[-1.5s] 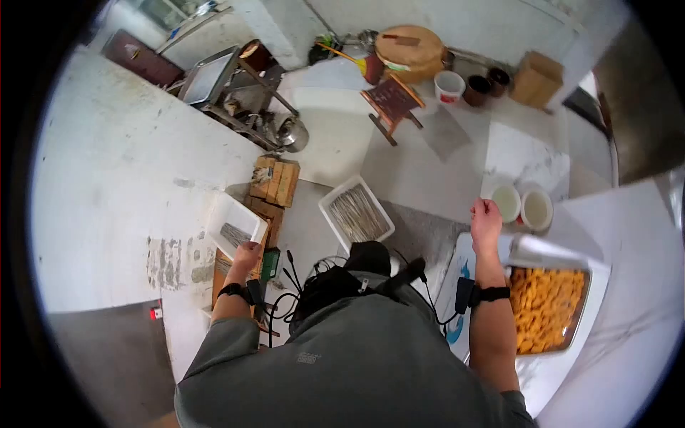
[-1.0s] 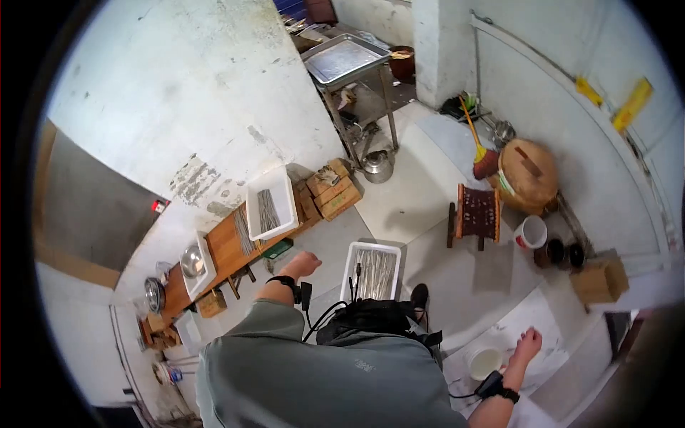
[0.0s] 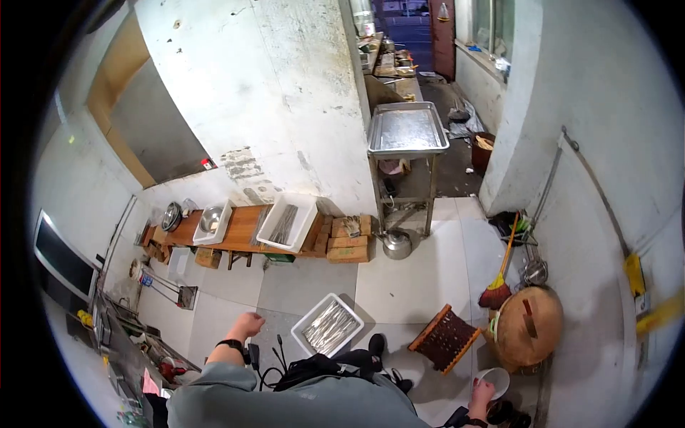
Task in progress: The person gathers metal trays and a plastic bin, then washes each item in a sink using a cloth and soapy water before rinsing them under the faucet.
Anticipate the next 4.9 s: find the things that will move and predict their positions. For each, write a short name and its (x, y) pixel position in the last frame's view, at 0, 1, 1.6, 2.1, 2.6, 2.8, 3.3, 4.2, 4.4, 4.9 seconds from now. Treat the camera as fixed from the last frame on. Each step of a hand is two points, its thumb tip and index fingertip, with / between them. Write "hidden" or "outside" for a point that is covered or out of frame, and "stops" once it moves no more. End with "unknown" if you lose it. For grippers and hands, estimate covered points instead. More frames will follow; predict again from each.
left hand: (263, 318)/(261, 319) (303, 238)/(300, 241) (356, 182)/(353, 188) (391, 204)/(390, 212) (418, 197)/(421, 202) (434, 188)/(440, 192) (445, 202)/(448, 205) (445, 208)/(445, 216) (426, 174)/(416, 175) (433, 201)/(430, 211)
right hand: (483, 377)/(478, 381) (518, 285)/(516, 287) (519, 185)/(519, 188) (485, 121)/(486, 124) (466, 122)/(468, 125) (467, 118)/(469, 120) (464, 114)/(467, 117) (462, 108)/(466, 112) stops

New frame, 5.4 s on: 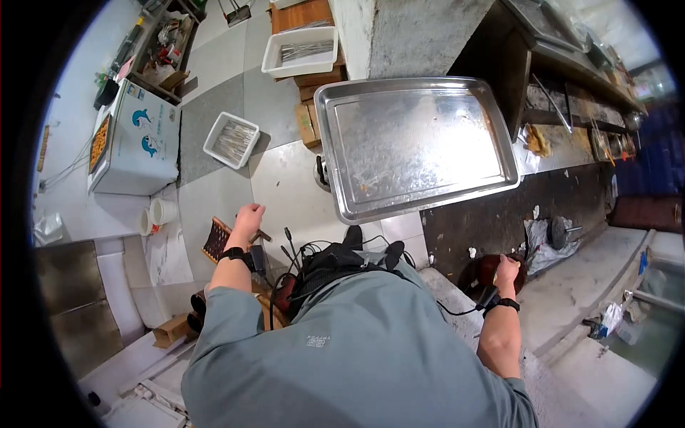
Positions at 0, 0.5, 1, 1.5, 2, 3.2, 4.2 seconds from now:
left hand: (262, 205)/(260, 208) (254, 210)/(253, 211) (252, 252)/(251, 255) (314, 159)/(309, 159) (539, 125)/(530, 117) (616, 106)/(610, 103) (578, 170)/(573, 167)
right hand: (502, 251)/(504, 254) (559, 177)/(560, 176) (574, 163)/(575, 169) (575, 222)/(574, 226) (580, 245)/(579, 249) (586, 220)/(586, 218) (620, 121)/(617, 118)

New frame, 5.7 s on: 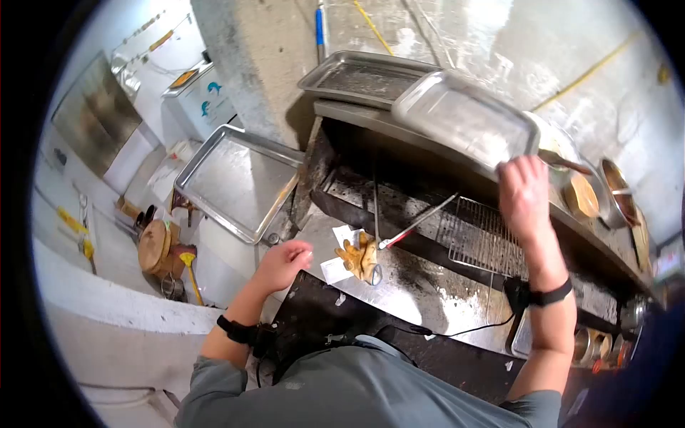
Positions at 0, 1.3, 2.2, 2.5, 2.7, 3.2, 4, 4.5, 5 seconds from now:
small shiny steel tray: (466, 121) (184, 202) (156, 176) (149, 167) (152, 161) (156, 152) (167, 121) (186, 96) (214, 71)
large dark metal tray: (366, 80) (370, 76) (282, 106) (225, 138) (216, 159) (168, 161) (187, 119) (216, 79) (255, 54)
left hand: (306, 254)/(307, 251) (158, 225)/(163, 224) (138, 191)/(143, 190) (132, 180)/(136, 179) (135, 173)/(139, 172) (141, 160)/(143, 160) (152, 125)/(154, 126) (172, 100)/(173, 101) (199, 72)/(200, 72)
right hand: (505, 176)/(504, 169) (405, 88)/(401, 95) (289, 133)/(310, 131) (237, 158)/(251, 160) (230, 167)/(241, 169) (157, 182)/(164, 183) (174, 134)/(180, 137) (210, 87)/(211, 89) (255, 59)/(256, 62)

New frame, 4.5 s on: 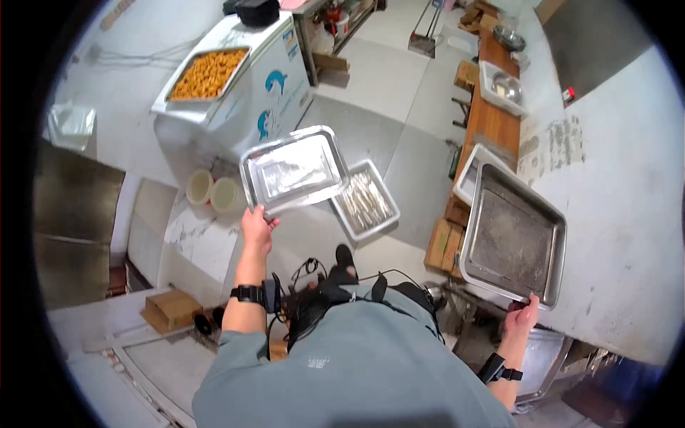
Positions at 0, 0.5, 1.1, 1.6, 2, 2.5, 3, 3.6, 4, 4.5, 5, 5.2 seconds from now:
small shiny steel tray: (294, 170) (346, 71) outside outside outside outside outside outside outside outside outside outside
large dark metal tray: (514, 235) (513, 117) (488, 26) outside outside outside outside outside outside outside stops
left hand: (260, 203)/(262, 202) (312, 85)/(314, 86) outside outside outside outside outside outside outside outside outside outside
right hand: (535, 291)/(531, 289) (540, 162)/(535, 163) (514, 47)/(510, 50) outside outside outside outside outside outside outside outside outside

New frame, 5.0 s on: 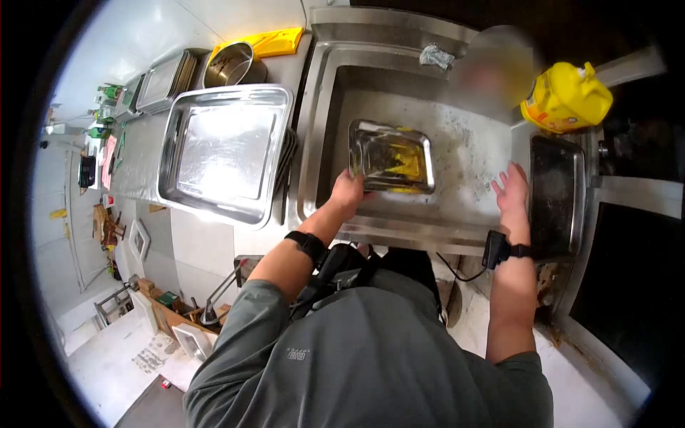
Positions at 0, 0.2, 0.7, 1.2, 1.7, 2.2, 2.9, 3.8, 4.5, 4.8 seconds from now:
small shiny steel tray: (392, 157) (393, 154) (389, 149) (358, 152) (334, 153) (364, 128) (383, 119) (378, 134) (386, 132) (388, 138)
blue cloth: hidden hidden hidden hidden hidden (414, 159) (383, 137) (420, 148) (404, 144) (381, 115)
left hand: (363, 171)/(355, 165) (364, 168)/(360, 165) (366, 163)/(364, 163) (341, 174)/(336, 175) (314, 181)/(314, 182) (344, 144)/(342, 146) (373, 145)/(366, 136) (356, 141)/(352, 141) (365, 141)/(365, 141) (370, 138)/(368, 146)
right hand: (511, 160)/(511, 161) (498, 114)/(509, 108) (436, 120)/(442, 102) (413, 168)/(431, 153) (358, 176)/(356, 156) (421, 155)/(433, 150) (386, 138)/(380, 134) (424, 142)/(428, 141) (408, 143)/(407, 145) (379, 125)/(381, 122)

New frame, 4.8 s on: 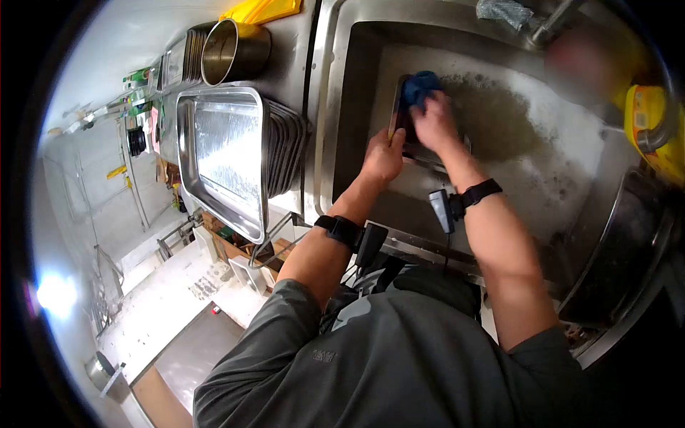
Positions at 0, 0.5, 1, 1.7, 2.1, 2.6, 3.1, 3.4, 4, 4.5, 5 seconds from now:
small shiny steel tray: (426, 126) (412, 114) (418, 116) (436, 123) (420, 124) (410, 114) (425, 116) (423, 112) (416, 114) (403, 107) (414, 101)
blue cloth: (421, 89) (466, 137) (457, 107) (419, 94) (479, 124) (482, 126) (415, 105) (453, 120) (426, 105) (432, 128) (406, 120)
left hand: (399, 128)/(399, 134) (371, 118)/(374, 109) (379, 115)/(381, 105) (401, 130)/(400, 113) (381, 127)/(383, 117) (354, 114)/(354, 107) (396, 127)/(398, 119) (391, 117)/(394, 111) (391, 117)/(390, 119) (373, 115)/(377, 113) (387, 119)/(385, 110)
right hand: (416, 104)/(421, 98) (480, 146)/(479, 138) (464, 117)/(464, 104) (420, 95)/(410, 85) (494, 113)/(497, 104) (485, 121)/(490, 116) (414, 98)/(417, 84) (461, 123)/(468, 105) (435, 107)/(438, 92) (438, 136)/(445, 128) (414, 138)/(419, 122)

